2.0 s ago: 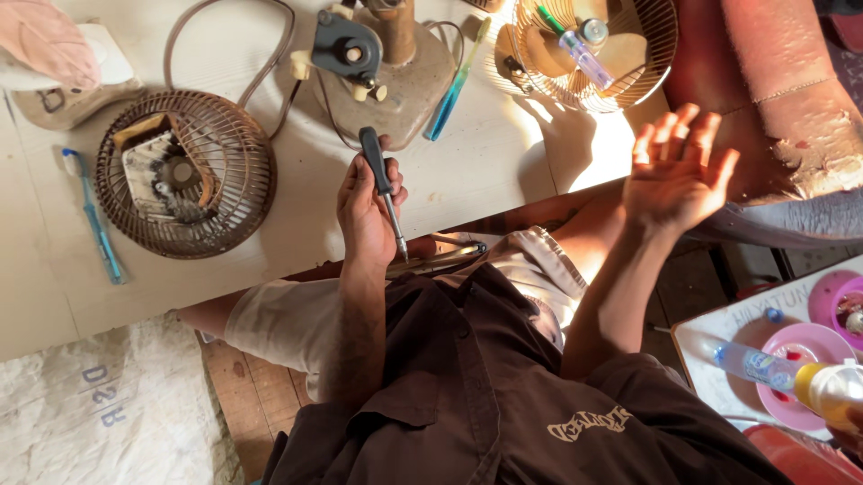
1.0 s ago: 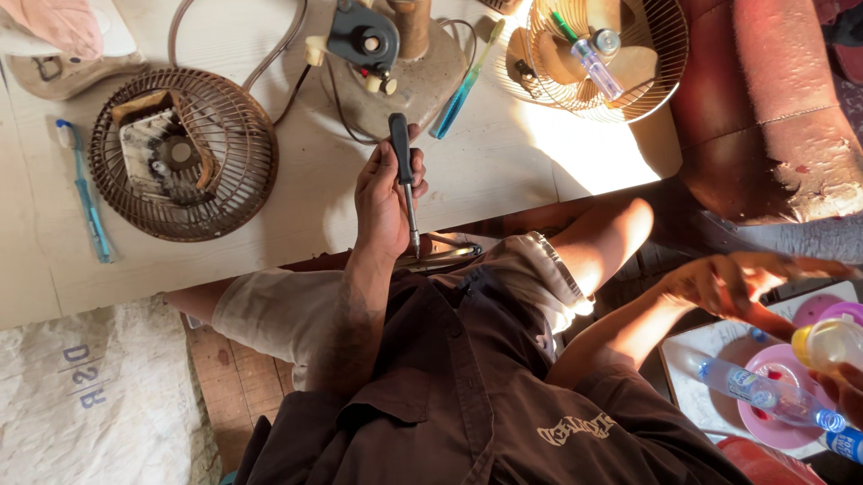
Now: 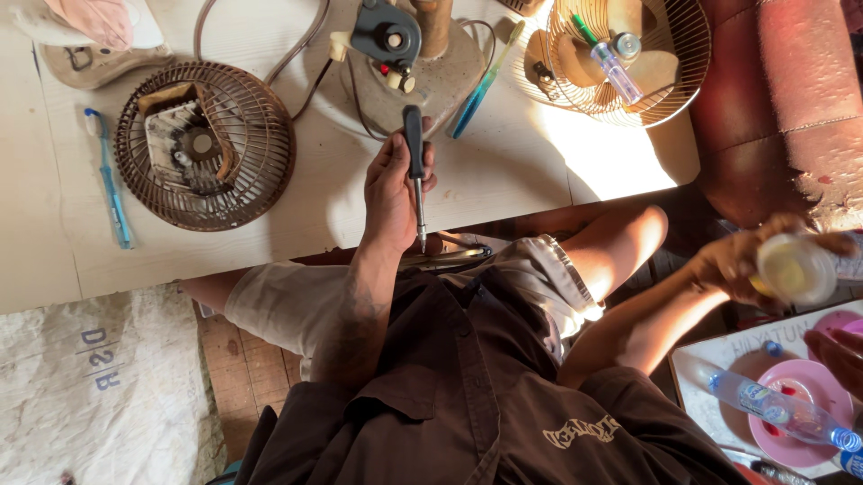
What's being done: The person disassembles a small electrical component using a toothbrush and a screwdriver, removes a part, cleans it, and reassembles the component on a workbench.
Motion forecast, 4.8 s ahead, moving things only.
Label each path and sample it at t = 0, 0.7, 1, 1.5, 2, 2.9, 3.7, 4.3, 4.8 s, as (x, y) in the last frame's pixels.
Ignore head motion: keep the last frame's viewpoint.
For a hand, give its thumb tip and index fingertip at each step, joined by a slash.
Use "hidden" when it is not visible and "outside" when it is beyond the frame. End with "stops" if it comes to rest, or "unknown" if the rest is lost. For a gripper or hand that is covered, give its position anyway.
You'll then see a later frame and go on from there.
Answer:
black-handled screwdriver: (417, 172) (417, 176) (419, 169) (435, 163) (423, 162) (471, 151) (564, 52) (537, 44) (491, 33)
small yellow plastic jar: (793, 269) (495, 128) (463, 124) (511, 115) (542, 112) (523, 133) stops
fan motor assembly with grey gearbox: (386, 35) (386, 35) (386, 35) (386, 35) (386, 35) (386, 35) (406, 21) (408, 25) (405, 30)
left hand: (397, 138)/(427, 125) (458, 133)/(462, 144) (457, 134)/(455, 154) (467, 130)/(470, 137) (411, 115)/(428, 127) (363, 105)/(342, 41) (420, 44)/outside stops
right hand: (773, 305)/(856, 245) (481, 164)/(515, 108) (447, 159)/(482, 86) (494, 145)/(519, 83) (523, 137)/(566, 91) (454, 164)/(460, 137) (545, 63)/(586, 22) (507, 51)/outside (455, 28)/outside

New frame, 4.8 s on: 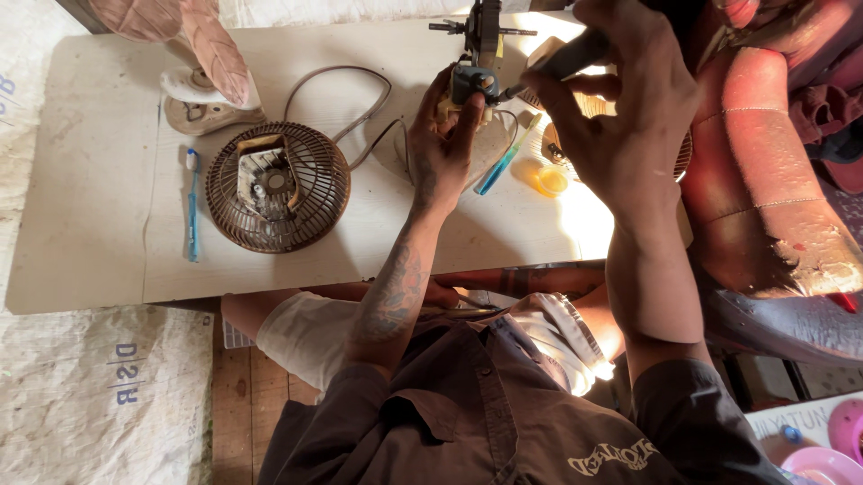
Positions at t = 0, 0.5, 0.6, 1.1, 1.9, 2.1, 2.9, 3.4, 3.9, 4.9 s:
black-handled screwdriver: (553, 67) (545, 67) (543, 69) (540, 69) (566, 86) (562, 92) (569, 88) (561, 88) (568, 98) (573, 105)
right hand: (526, 68)/(574, 9) (531, 75)/(550, 10) (555, 72)/(556, 11) (551, 81)/(572, 25) (565, 105)/(604, 49) (579, 108)/(591, 63) (591, 115)/(612, 56) (580, 107)/(589, 68) (595, 126)/(624, 82) (589, 153)/(640, 102)

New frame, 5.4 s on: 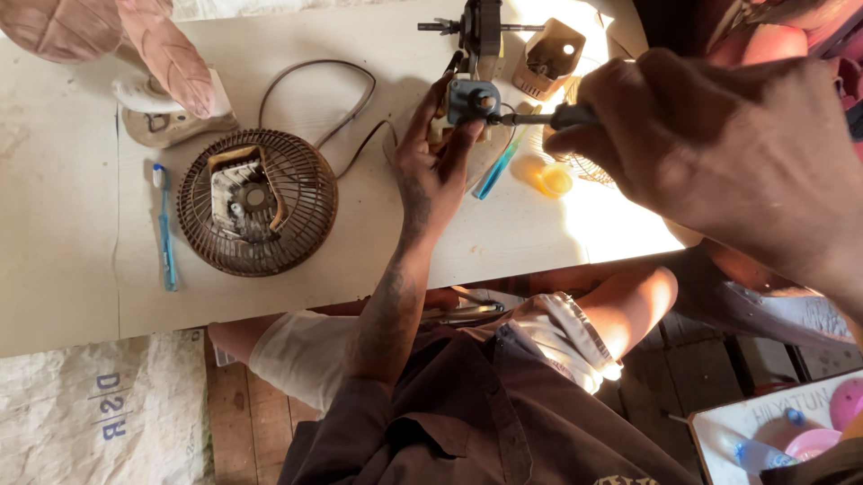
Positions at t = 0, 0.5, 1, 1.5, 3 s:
black-handled screwdriver: (566, 117) (568, 121) (560, 125) (561, 136) (529, 202)
fan motor assembly with grey gearbox: (473, 101) (473, 101) (467, 104) (472, 106) (445, 112)
left hand: (477, 126)/(450, 80) (476, 125)/(452, 78) (473, 127)/(450, 83) (475, 126)/(446, 79) (413, 213)/(393, 161)
right hand: (588, 150)/(615, 96) (586, 158)/(649, 125) (589, 130)/(609, 98) (584, 165)/(634, 129) (529, 189)/(531, 165)

